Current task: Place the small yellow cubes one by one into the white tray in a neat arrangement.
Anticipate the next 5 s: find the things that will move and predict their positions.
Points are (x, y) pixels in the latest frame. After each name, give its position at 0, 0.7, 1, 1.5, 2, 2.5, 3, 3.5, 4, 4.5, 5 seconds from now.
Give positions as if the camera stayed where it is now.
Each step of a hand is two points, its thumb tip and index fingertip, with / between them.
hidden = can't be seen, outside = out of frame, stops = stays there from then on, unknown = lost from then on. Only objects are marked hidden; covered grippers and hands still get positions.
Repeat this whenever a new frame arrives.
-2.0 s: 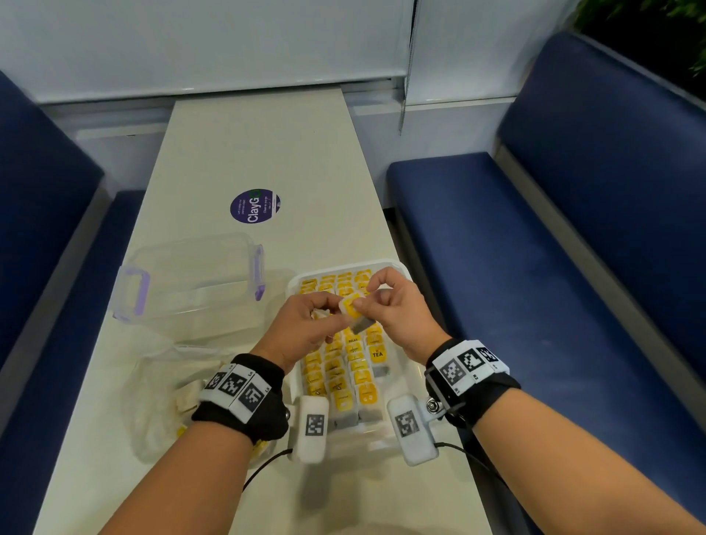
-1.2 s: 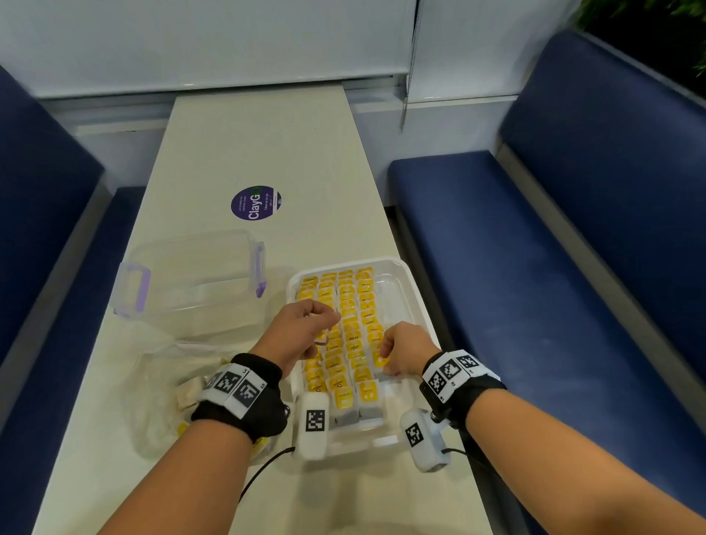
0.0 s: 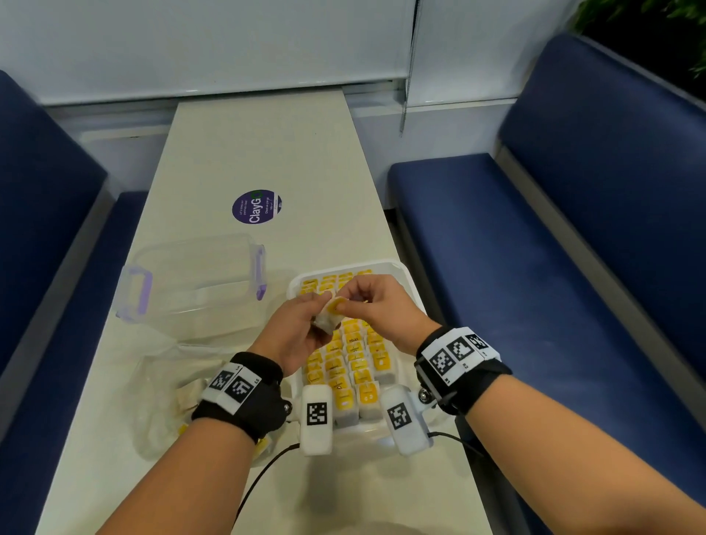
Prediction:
yellow-tagged tea bag cube: (330, 314) (352, 306) (354, 301) (386, 375) stops
yellow-tagged tea bag cube: hidden hidden (328, 312) (332, 339) (325, 333) (333, 323) (345, 310) (350, 304) (369, 325) (387, 385) (385, 383)
left hand: (329, 297)/(334, 306) (349, 306)/(344, 305) (359, 319)/(345, 313) (343, 311)/(345, 316) (335, 306)/(341, 314) (330, 316)/(329, 297) (347, 308)/(342, 279) (349, 301)/(348, 313) (351, 309)/(347, 301) (331, 325)/(314, 318) (330, 330)/(305, 315)
right hand: (335, 305)/(338, 304) (351, 299)/(363, 290) (358, 299)/(359, 295) (396, 378)/(389, 371) (391, 377)/(386, 370) (371, 334)/(375, 343) (344, 302)/(348, 302) (349, 305)/(364, 302) (371, 327)/(374, 322) (397, 393)/(391, 381) (389, 395)/(392, 382)

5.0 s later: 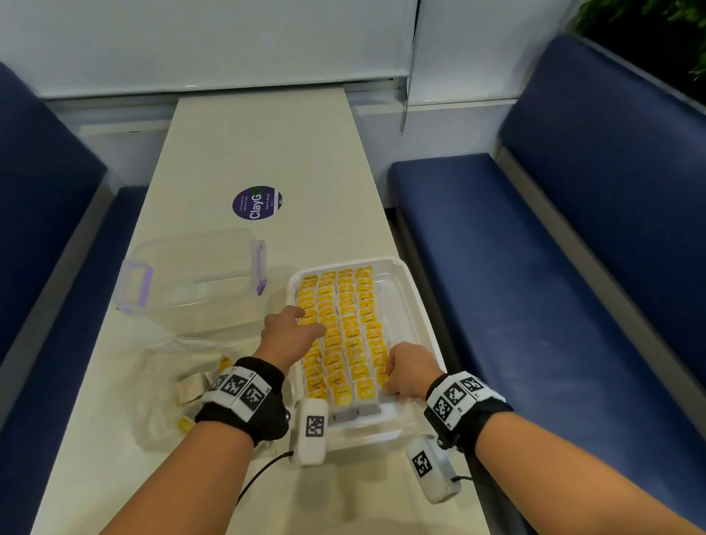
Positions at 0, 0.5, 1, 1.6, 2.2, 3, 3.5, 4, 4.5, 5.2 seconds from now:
clear plastic bag of tea bags: (181, 395) (181, 395) (162, 411) (160, 404) (177, 398) (181, 387) (183, 381) stops
bunch of yellow-tagged tea bags: hidden hidden hidden hidden (189, 382) (201, 350) (268, 316) (308, 297) (324, 316) (342, 320)
yellow-tagged tea bag cube: hidden hidden hidden hidden hidden hidden hidden (331, 320) (369, 318) (376, 321)
left hand: (329, 325)/(305, 310) (200, 335)/(183, 321) (180, 416)/(194, 416) (179, 417)/(190, 407) (151, 428)/(169, 408) (204, 324)/(233, 325) (260, 284)/(277, 296) (315, 269)/(320, 281) (342, 308)/(336, 297) (363, 306)/(359, 302)
right hand: (387, 390)/(390, 378) (277, 347)/(271, 343) (183, 425)/(203, 401) (176, 398)/(182, 394) (186, 399)/(187, 376) (190, 362)/(206, 330) (260, 339)/(278, 294) (328, 326)/(321, 310) (365, 306)/(370, 305) (361, 307)/(359, 296)

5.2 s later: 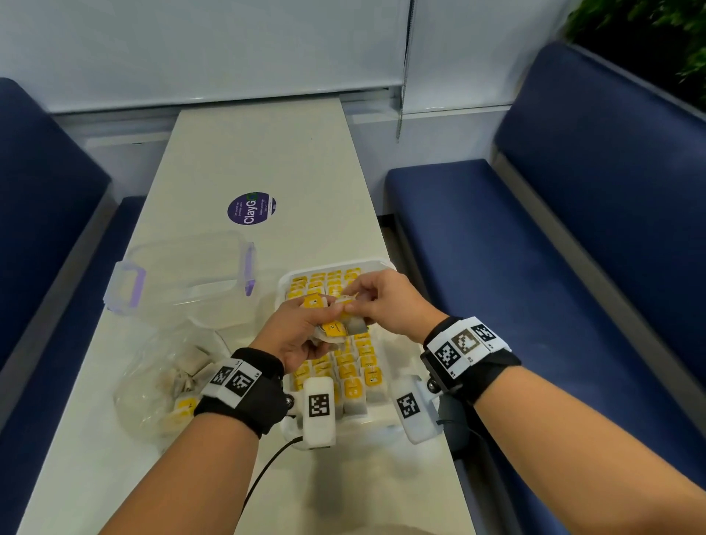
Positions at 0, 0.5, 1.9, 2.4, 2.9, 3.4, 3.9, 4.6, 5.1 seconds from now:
bunch of yellow-tagged tea bags: (324, 318) (329, 319) (305, 321) (306, 321) (313, 323) (318, 318) (321, 325) (319, 312) (325, 315)
yellow-tagged tea bag cube: (353, 315) (357, 311) (376, 387) stops
yellow-tagged tea bag cube: hidden hidden hidden hidden hidden hidden hidden (331, 286) (342, 271)
left hand: (345, 303)/(341, 299) (354, 305)/(345, 301) (326, 313)/(315, 307) (327, 315)/(316, 309) (330, 315)/(320, 311) (331, 298)/(329, 300) (329, 291)/(334, 294) (308, 274)/(327, 283) (339, 314)/(328, 300)
right hand: (343, 305)/(342, 294) (353, 298)/(364, 307) (379, 397)/(376, 383) (380, 404)/(378, 385) (374, 404)/(379, 387) (330, 311)/(341, 321) (326, 325)/(330, 314) (321, 282)/(326, 283) (342, 261)/(350, 261)

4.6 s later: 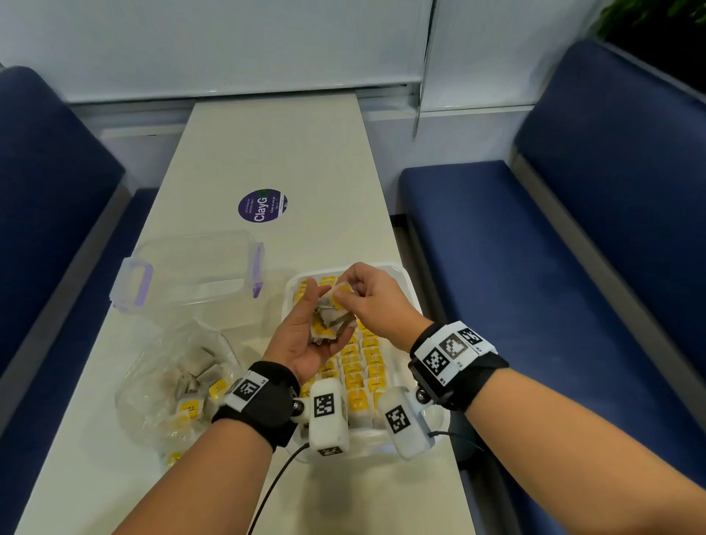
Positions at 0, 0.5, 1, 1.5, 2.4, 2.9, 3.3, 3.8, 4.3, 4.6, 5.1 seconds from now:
bunch of yellow-tagged tea bags: (328, 320) (333, 323) (332, 323) (340, 337) (344, 332) (331, 335) (326, 333) (330, 330) (332, 321) (335, 318) (342, 332)
yellow-tagged tea bag cube: (341, 295) (353, 279) (367, 298) (360, 312) (360, 307) (393, 283) (384, 285) stops
left hand: (318, 280)/(336, 290) (348, 323)/(337, 308) (333, 297)/(335, 295) (358, 309)/(347, 312) (363, 299)/(354, 302) (344, 311)/(338, 309) (335, 307)/(327, 309) (339, 305)/(332, 305) (319, 279)/(332, 300) (303, 268)/(333, 287) (351, 302)/(329, 280)
right hand: (331, 289)/(336, 290) (353, 268)/(362, 268) (355, 294)/(362, 277) (364, 279)/(359, 277) (359, 289)/(347, 281) (401, 263)/(389, 275) (387, 269)/(380, 279) (392, 260)/(386, 266) (357, 277)/(363, 280) (321, 298)/(342, 298) (337, 276)/(331, 278)

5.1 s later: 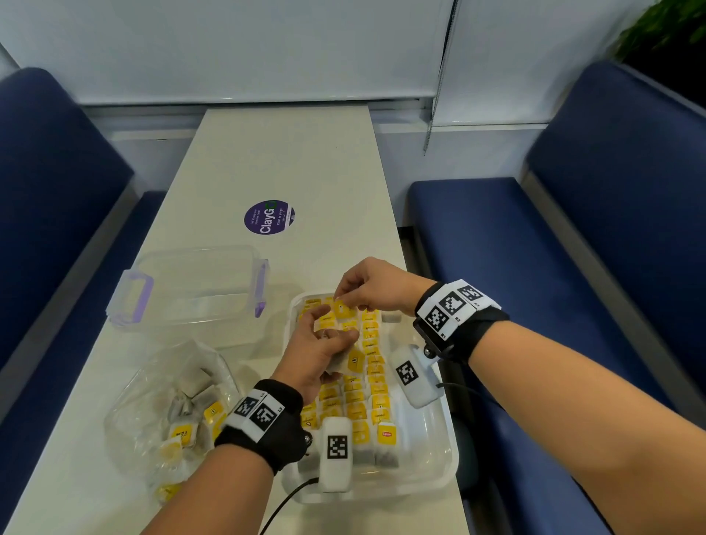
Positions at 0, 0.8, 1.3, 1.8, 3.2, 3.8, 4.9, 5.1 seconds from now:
bunch of yellow-tagged tea bags: (346, 360) (348, 365) (350, 352) (349, 354) (343, 363) (334, 344) (342, 360) (345, 361)
yellow-tagged tea bag cube: (343, 309) (359, 333) (357, 317) (353, 319) (392, 317) hidden hidden hidden
yellow-tagged tea bag cube: hidden hidden hidden hidden hidden (347, 334) (361, 330) (359, 330)
left hand: (357, 329)/(335, 303) (366, 332)/(357, 336) (362, 320)/(356, 315) (358, 315)/(359, 322) (353, 332)/(349, 330) (331, 308)/(336, 315) (360, 332)/(353, 335) (359, 333)/(346, 337)
right hand: (344, 300)/(337, 302) (366, 315)/(359, 318) (365, 316)/(357, 301) (349, 305)/(349, 297) (397, 293)/(390, 298) (343, 325)/(353, 322) (367, 327)/(374, 324) (366, 322)/(374, 314)

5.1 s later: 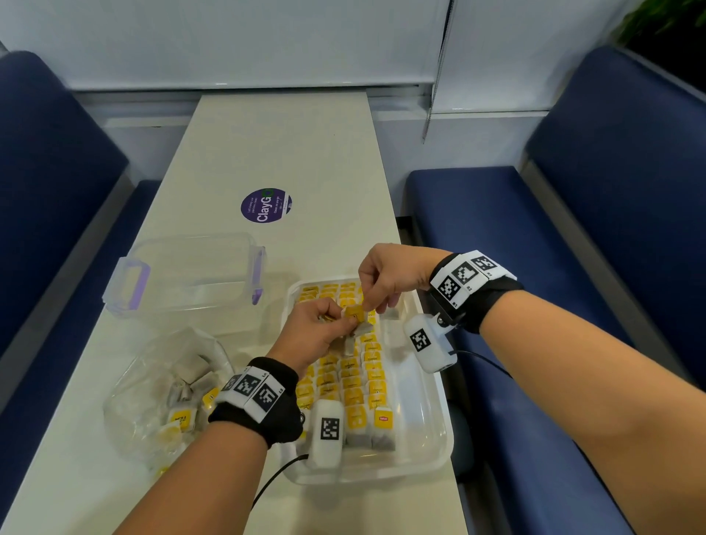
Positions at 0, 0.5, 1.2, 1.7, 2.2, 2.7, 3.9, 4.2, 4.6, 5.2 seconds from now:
bunch of yellow-tagged tea bags: (342, 346) (341, 335) (349, 342) (346, 350) (337, 342) (338, 341) (327, 343) hidden hidden hidden
yellow-tagged tea bag cube: (356, 317) (358, 304) (358, 314) (396, 315) (390, 315) stops
yellow-tagged tea bag cube: hidden hidden hidden hidden hidden hidden (341, 320) (353, 311) (347, 307) (356, 316)
left hand: (356, 319)/(342, 323) (359, 311)/(354, 311) (360, 312)/(345, 316) (354, 328)/(344, 324) (343, 317)/(331, 317) (338, 310)/(333, 315) (341, 297)/(343, 302) (346, 300)/(345, 306) (350, 307)/(346, 316) (357, 319)/(348, 316)
right hand: (363, 309)/(370, 301) (357, 304)/(350, 292) (354, 305)/(347, 298) (399, 291)/(389, 304) (392, 297)/(385, 303) (390, 297)/(385, 293) (350, 318)/(346, 312) (351, 302)/(341, 284) (345, 300)/(346, 297) (351, 304)/(347, 301)

